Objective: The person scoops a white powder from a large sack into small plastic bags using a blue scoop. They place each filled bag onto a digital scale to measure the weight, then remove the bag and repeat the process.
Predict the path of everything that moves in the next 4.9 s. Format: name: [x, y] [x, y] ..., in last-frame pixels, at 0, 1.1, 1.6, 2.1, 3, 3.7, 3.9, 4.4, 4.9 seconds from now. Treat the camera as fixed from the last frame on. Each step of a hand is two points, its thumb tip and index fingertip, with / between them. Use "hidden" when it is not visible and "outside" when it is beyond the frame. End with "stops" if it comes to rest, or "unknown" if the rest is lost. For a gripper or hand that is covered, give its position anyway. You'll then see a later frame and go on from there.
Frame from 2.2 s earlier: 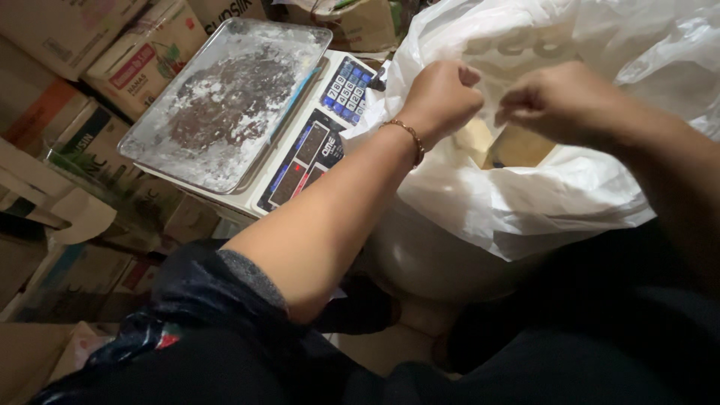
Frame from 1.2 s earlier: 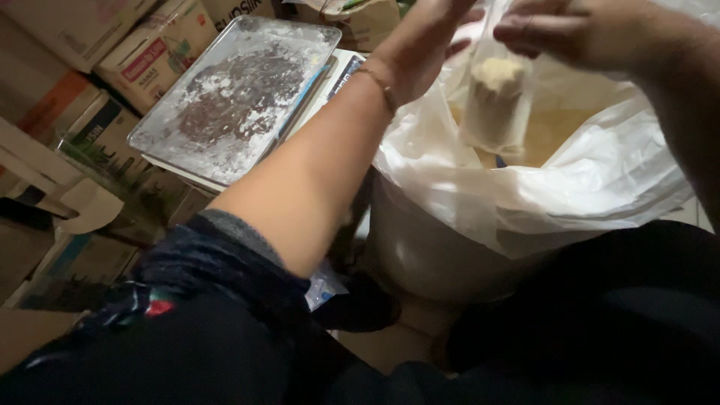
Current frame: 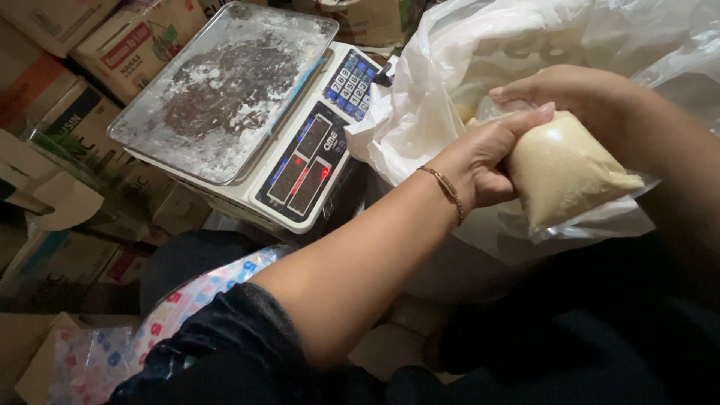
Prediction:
small clear bag of pale powder: [562, 169] [526, 89] [14, 88] [104, 120] [79, 44] stops
blue plastic scoop: [490, 149] [490, 149] [490, 149] [490, 149] [490, 149] [483, 117] [476, 121] [499, 123] [534, 90]
left hand: [549, 106]/[556, 121] [531, 162]/[556, 90] [178, 82]/[208, 77] [187, 99]/[193, 76] [294, 79]/[280, 38] [287, 87]/[274, 42] [264, 82]/[249, 35] [197, 90]/[184, 53] [203, 96]/[186, 62]
right hand: [525, 97]/[513, 115] outside outside [223, 29]/[247, 59] [494, 78]/[496, 91] [468, 157]/[471, 158] [473, 147]/[480, 146] [530, 113]/[526, 123] [590, 84]/[590, 89]

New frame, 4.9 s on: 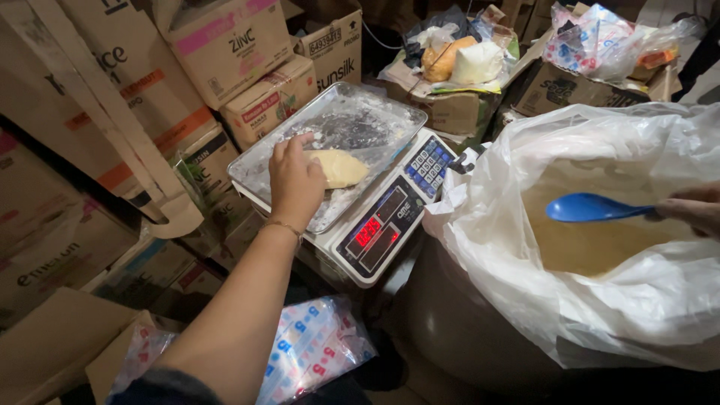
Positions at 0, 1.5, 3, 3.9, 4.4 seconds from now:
blue plastic scoop: [596, 208] [602, 169] [415, 153] [393, 157] [394, 143]
left hand: [315, 163]/[311, 137] [387, 173]/[387, 152] [372, 174]/[374, 163] [328, 172]/[327, 141] [311, 184]/[304, 153]
right hand: [651, 212]/[651, 215] [677, 199]/[653, 204] [460, 149]/[453, 164] [432, 139]/[432, 147] [431, 124]/[435, 134]

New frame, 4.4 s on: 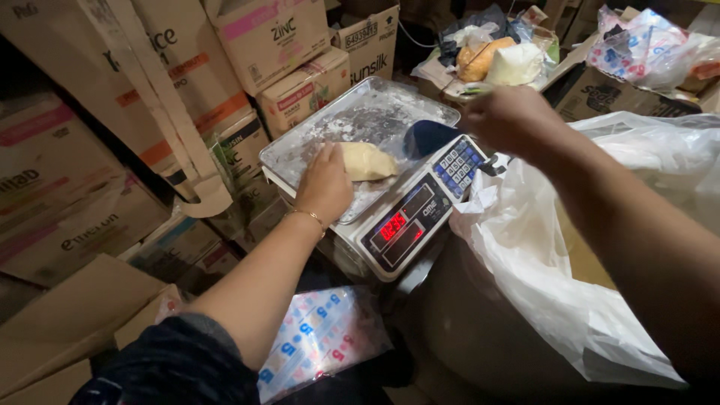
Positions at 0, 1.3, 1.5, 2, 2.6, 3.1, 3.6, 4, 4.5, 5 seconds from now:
blue plastic scoop: [432, 137] hidden hidden [625, 222] [604, 177] [449, 150] [499, 129] [633, 238] [586, 230] [611, 239]
left hand: [343, 173]/[338, 143] [505, 287]/[519, 271] [505, 285]/[520, 267] [507, 280]/[518, 258] [473, 256]/[486, 237] [442, 246]/[446, 227] [447, 253]/[456, 234] [491, 274]/[508, 253] [494, 290]/[511, 273] [494, 291]/[507, 274]
right hand: [470, 120]/[472, 131] [563, 260]/[559, 252] [570, 251]/[562, 254] [682, 258]/[660, 251] [688, 203]/[656, 204] [486, 136]/[488, 146] [570, 127]/[568, 135] [682, 241]/[691, 253] [620, 253]/[626, 251] [638, 246]/[645, 253]

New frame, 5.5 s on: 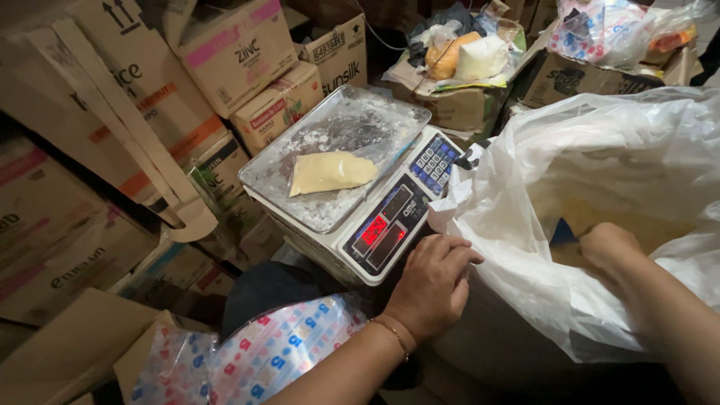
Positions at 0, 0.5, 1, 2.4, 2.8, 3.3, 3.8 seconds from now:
small clear bag of pale powder: [333, 172] [333, 172] [323, 164] [515, 229] [529, 234] [524, 266] [552, 232]
left hand: [465, 277]/[476, 260] [407, 233]/[416, 216] [393, 246]/[401, 238] [544, 189]/[536, 188] [562, 191]/[550, 171] [553, 245]/[556, 228] [560, 233]/[538, 244]
right hand: [585, 243]/[587, 245] [481, 149]/[475, 143] [355, 134]/[365, 142] [559, 194]/[568, 189] [542, 197]/[536, 173] [517, 225]/[532, 225] [573, 204]/[567, 199]

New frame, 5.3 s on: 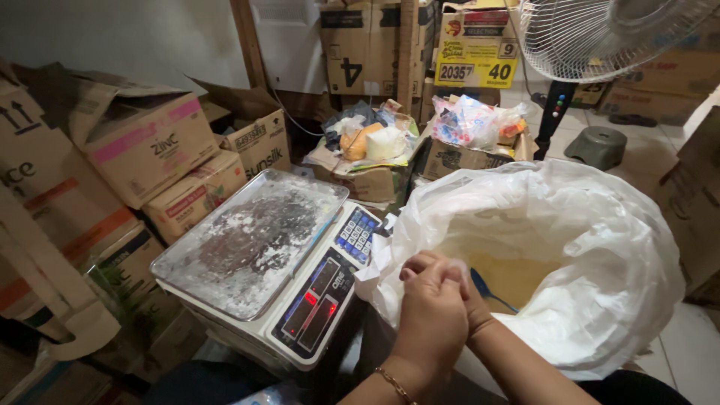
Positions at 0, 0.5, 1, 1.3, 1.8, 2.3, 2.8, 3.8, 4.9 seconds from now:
small clear bag of pale powder: [452, 273] [437, 305] [431, 312] [426, 314] [478, 198] [441, 292] [425, 305] [419, 316] [421, 318]
left hand: [453, 275]/[463, 290] [449, 265]/[438, 233] [443, 278]/[445, 291] [443, 280]/[441, 291] [451, 194]/[454, 190] [431, 238]/[427, 237] [421, 260]/[423, 262] [423, 271]/[412, 254] [422, 274]/[415, 258]
right hand: [412, 277]/[411, 275] [439, 261]/[431, 270] [446, 244]/[447, 260] [450, 284]/[450, 272] [477, 227]/[470, 240] [439, 239]/[437, 240] [431, 265]/[432, 256] [428, 278]/[426, 270] [424, 282]/[431, 282]

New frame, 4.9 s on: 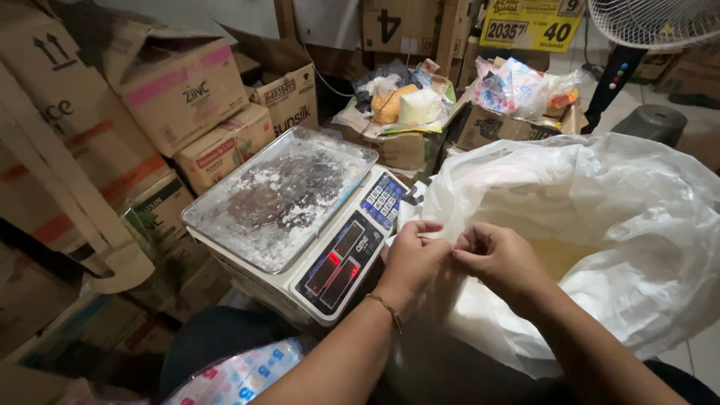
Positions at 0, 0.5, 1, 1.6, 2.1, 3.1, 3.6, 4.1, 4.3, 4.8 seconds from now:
small clear bag of pale powder: [443, 288] [459, 281] [471, 285] [511, 237] outside hidden hidden hidden hidden hidden
left hand: [447, 244]/[441, 228] [462, 249]/[470, 262] [464, 256]/[476, 263] [489, 179]/[512, 178] [492, 264]/[486, 248] [457, 265]/[467, 258] [278, 285]/[288, 278] [288, 345]/[275, 339] [280, 358]/[275, 347] [268, 350]/[264, 335]
right hand: [450, 252]/[458, 253] [474, 237]/[492, 237] [470, 241]/[466, 259] [524, 253]/[507, 232] outside unknown

